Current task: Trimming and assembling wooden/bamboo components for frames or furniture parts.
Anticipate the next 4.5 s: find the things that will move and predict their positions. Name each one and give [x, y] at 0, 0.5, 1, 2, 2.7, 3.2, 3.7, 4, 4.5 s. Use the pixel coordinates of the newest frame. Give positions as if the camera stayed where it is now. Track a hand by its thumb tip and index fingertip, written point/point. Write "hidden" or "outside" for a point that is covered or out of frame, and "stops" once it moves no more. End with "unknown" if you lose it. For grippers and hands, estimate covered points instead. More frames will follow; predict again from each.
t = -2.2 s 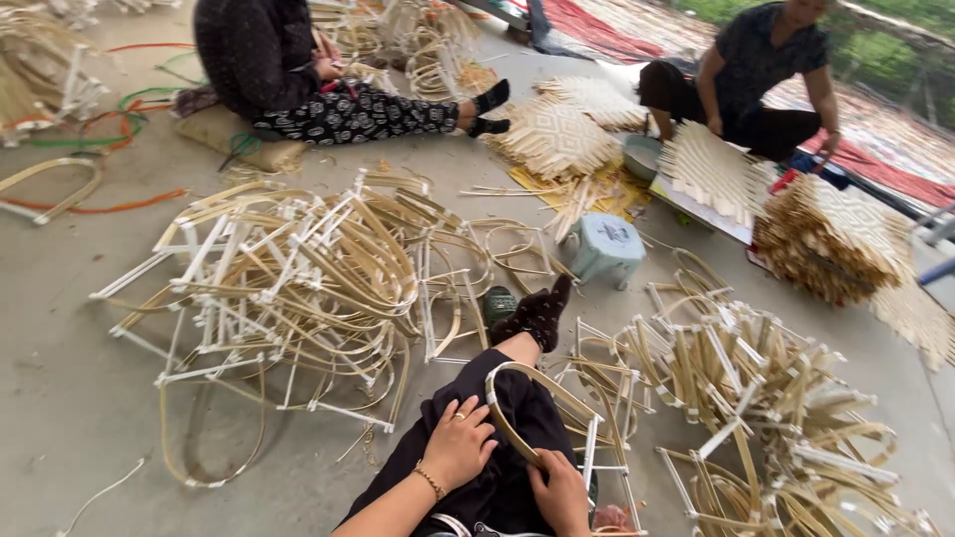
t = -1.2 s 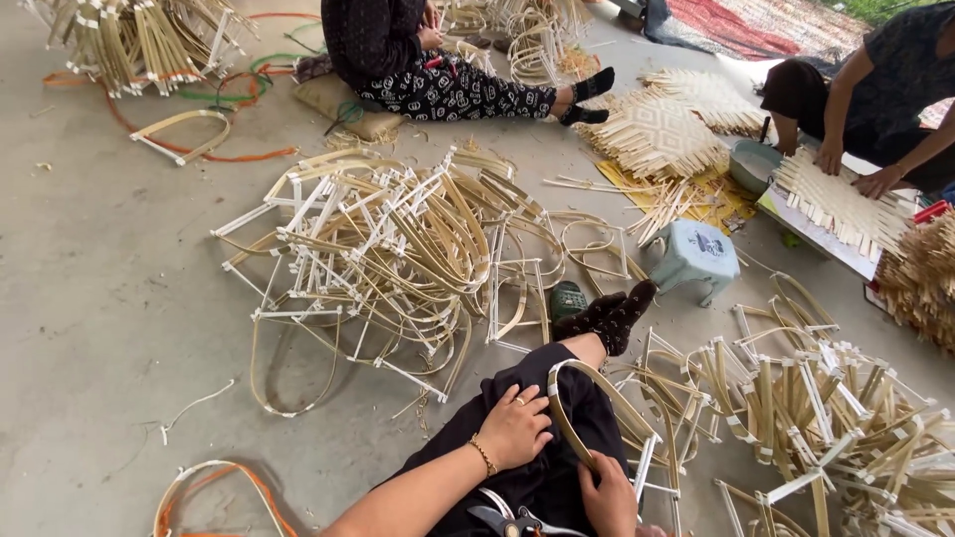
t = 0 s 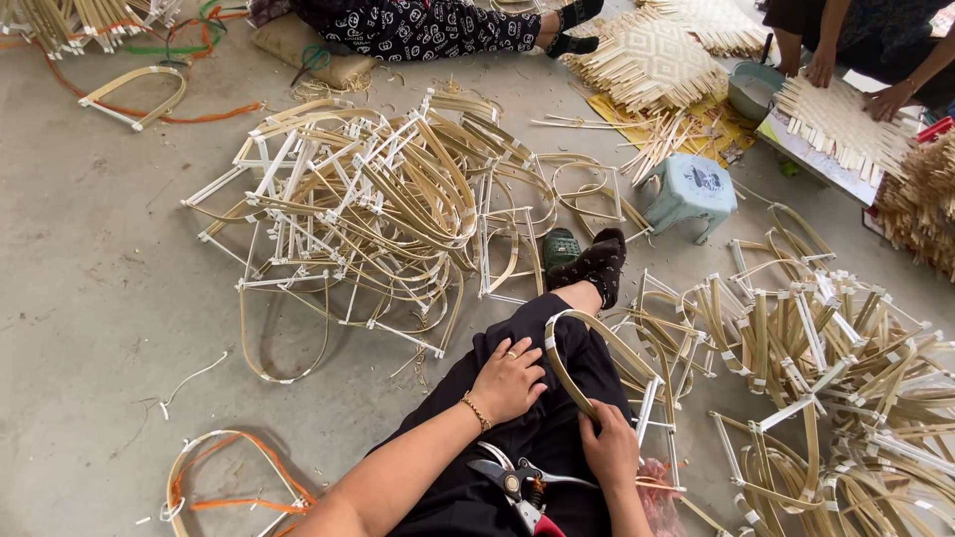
U-shaped bamboo frame with white crossbar: [603, 373] [600, 372] [599, 374] [597, 376] [608, 390] [630, 460] [637, 443] [618, 353] [579, 387]
left hand: [542, 390]/[539, 377] [540, 390]/[537, 377] [540, 392]/[537, 378] [523, 351]/[534, 352] [524, 341]/[531, 345] [544, 357]/[551, 357] [539, 374]/[549, 372] [544, 407]/[556, 403] [538, 390]/[547, 393]
right hand: [582, 414]/[588, 402] [580, 416]/[584, 403] [580, 416]/[585, 405] [599, 431]/[598, 411] [588, 469]/[604, 442] [613, 444]/[608, 438] [633, 446]/[631, 429] [624, 438]/[653, 436] [611, 471]/[679, 434]

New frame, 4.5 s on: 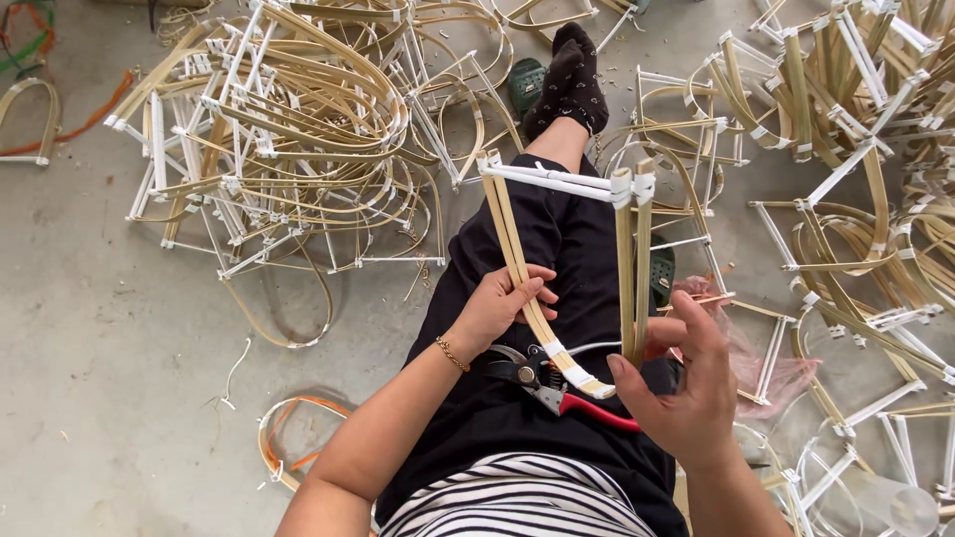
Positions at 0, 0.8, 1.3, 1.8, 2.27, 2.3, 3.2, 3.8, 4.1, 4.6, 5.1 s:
U-shaped bamboo frame with white crossbar: [570, 268] [594, 312] [600, 336] [536, 369] [463, 399] [462, 407] [499, 463] [480, 455] [483, 455] [482, 450] [493, 392]
red-handled pruning shears: [549, 385] [549, 385] [549, 385] [564, 392] [577, 398] [585, 402] [660, 382] [617, 372] [597, 385] [592, 368] [625, 316]
left hand: [537, 280]/[551, 277] [517, 242]/[510, 210] [550, 304]/[553, 251] [592, 303]/[610, 299] [538, 311]/[564, 296] [537, 314]/[561, 301] [543, 352]/[570, 318] [529, 339]/[551, 319] [537, 348]/[554, 342] [537, 348]/[553, 345] [474, 308]/[497, 270]
right hand: [617, 356]/[682, 297] [632, 364]/[642, 334] [638, 343]/[639, 315] [549, 396]/[555, 343] [604, 433]/[592, 358] [614, 434]/[601, 360] [624, 443]/[620, 428] [614, 444]/[597, 370] [608, 450]/[589, 361] [590, 407]/[592, 380] [581, 357]/[582, 326]

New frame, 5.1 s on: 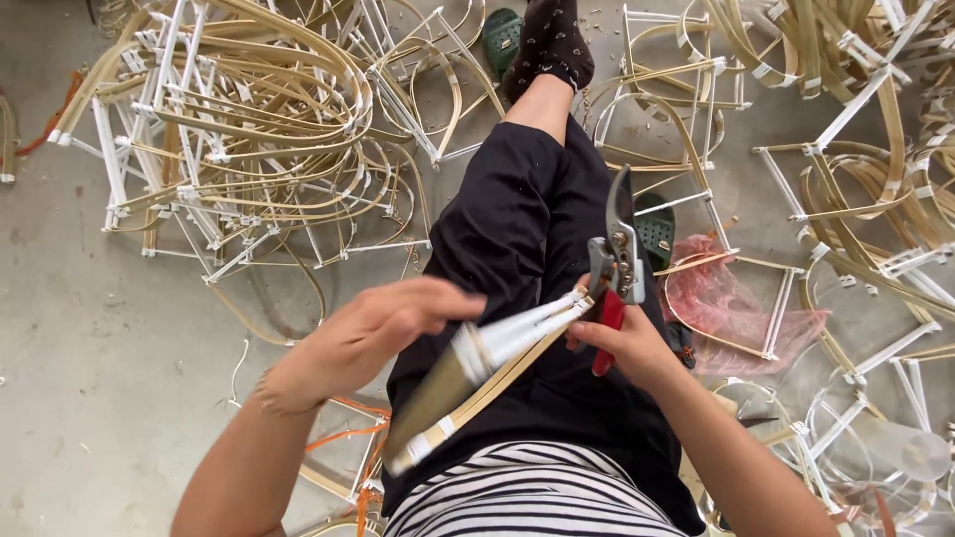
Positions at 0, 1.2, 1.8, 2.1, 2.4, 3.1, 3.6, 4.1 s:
U-shaped bamboo frame with white crossbar: [485, 373] [476, 438] [477, 455] [491, 455] [491, 453] [493, 440] [384, 369] hidden
red-handled pruning shears: [616, 276] [650, 317] [598, 377] [595, 376] [596, 378] [579, 356] [535, 362] [537, 370]
left hand: [441, 302]/[463, 254] [504, 319]/[524, 298] [514, 335]/[535, 328] [520, 335]/[537, 334] [525, 339]/[540, 339] [520, 330]/[533, 327] [366, 262]/[385, 256] [418, 220]/[384, 175]
right hand: [572, 326]/[572, 290] [635, 389]/[631, 361] [611, 432]/[589, 347] [609, 432]/[584, 343] [610, 436]/[585, 350] [584, 390]/[577, 341] [575, 382]/[555, 333] [657, 257]/[646, 248]

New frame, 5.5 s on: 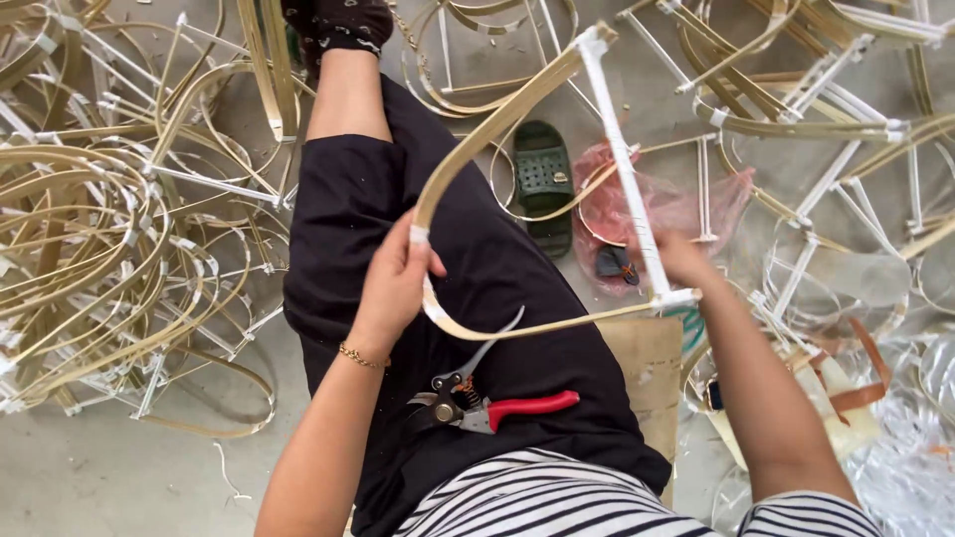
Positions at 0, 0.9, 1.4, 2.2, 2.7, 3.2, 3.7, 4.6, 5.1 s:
U-shaped bamboo frame with white crossbar: [537, 209] [550, 204] [561, 200] [522, 228] [530, 170] [590, 246] [560, 239] [383, 197] [494, 225]
dark gray sanding pad: [615, 264] [586, 222] [480, 249] [540, 114] [513, 250] [499, 261] [575, 125] [611, 208] [630, 224]
left hand: [428, 244]/[430, 206] [462, 283]/[472, 241] [467, 304]/[476, 260] [448, 325]/[465, 287] [380, 296]/[337, 259] [466, 303]/[480, 262] [450, 318]/[466, 282] [381, 278]/[385, 253] [419, 300]/[417, 286]
right hand: [630, 252]/[632, 254] [578, 234]/[584, 190] [482, 183]/[521, 119] [499, 113]/[543, 56] [482, 264]/[471, 233] [472, 265]/[477, 218] [517, 154]/[537, 116] [597, 231]/[628, 196] [560, 265]/[549, 237]

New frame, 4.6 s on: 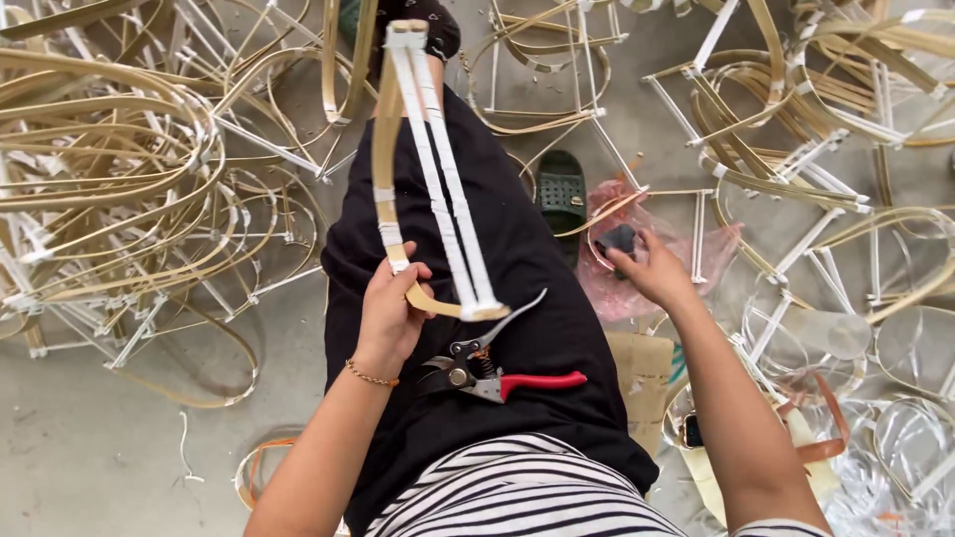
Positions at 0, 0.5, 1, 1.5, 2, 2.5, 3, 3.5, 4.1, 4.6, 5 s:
U-shaped bamboo frame with white crossbar: [425, 194] [535, 229] [507, 299] [499, 307] [113, 119] hidden hidden hidden hidden hidden hidden
dark gray sanding pad: [618, 242] [636, 256] stops
U-shaped bamboo frame with white crossbar: [540, 78] [540, 78] [540, 78] [540, 78] [540, 78] [540, 78] [529, 13] [455, 304] [431, 352] [447, 329] [480, 321]
left hand: [415, 267]/[420, 245] [453, 290]/[450, 278] [419, 245]/[411, 209] [412, 247]/[419, 225] [190, 213]/[93, 202] [445, 197]/[419, 166] [441, 195]/[417, 169] [432, 212]/[426, 183] [432, 245]/[454, 242] [451, 262]/[470, 247] [464, 260]/[478, 248]
right hand: [612, 256]/[642, 228] [592, 271]/[583, 246] [563, 326]/[547, 297] [548, 370]/[524, 322] [619, 230]/[608, 223] [609, 144]/[613, 145] [604, 115]/[609, 101] [633, 340]/[647, 244] [595, 314]/[596, 298] [592, 282]/[593, 252] [591, 305]/[595, 264]

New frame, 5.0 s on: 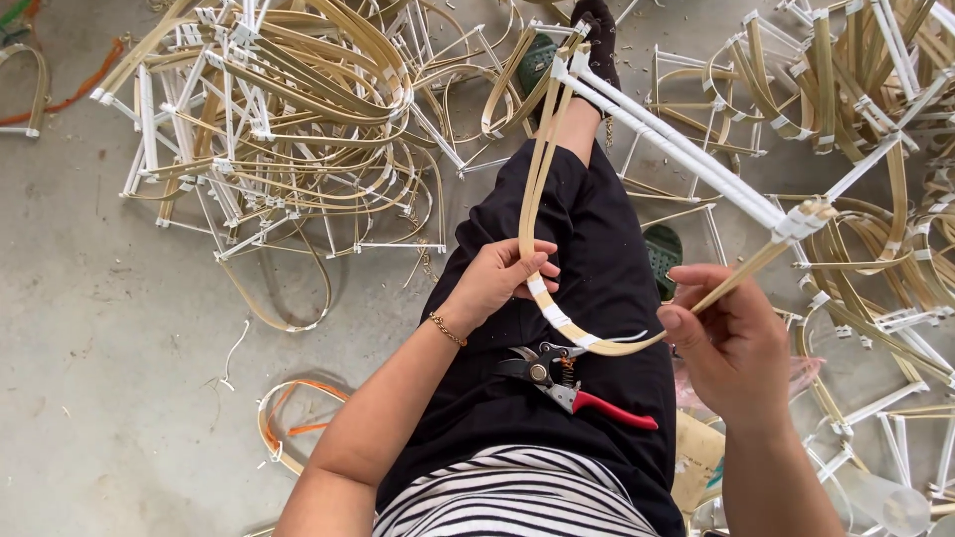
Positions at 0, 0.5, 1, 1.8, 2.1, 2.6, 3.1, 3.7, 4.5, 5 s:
U-shaped bamboo frame with white crossbar: [649, 224] [678, 226] [692, 253] [607, 272] [605, 292] [560, 262] hidden hidden hidden hidden
left hand: [540, 254]/[553, 251] [526, 260]/[530, 230] [555, 295]/[559, 262] [530, 225]/[518, 187] [526, 202]/[527, 158] [487, 176]/[489, 168] [508, 204]/[468, 161] [539, 224]/[523, 181] [389, 168]/[358, 159] [381, 159]/[347, 152]
right hand: [668, 311]/[681, 277] [709, 282]/[718, 250] [713, 269]/[700, 264] [670, 327]/[662, 299] [653, 367]/[651, 332] [628, 361]/[637, 302] [583, 336]/[581, 300] [598, 280]/[602, 256] [629, 278]/[635, 274] [662, 290]/[662, 279]

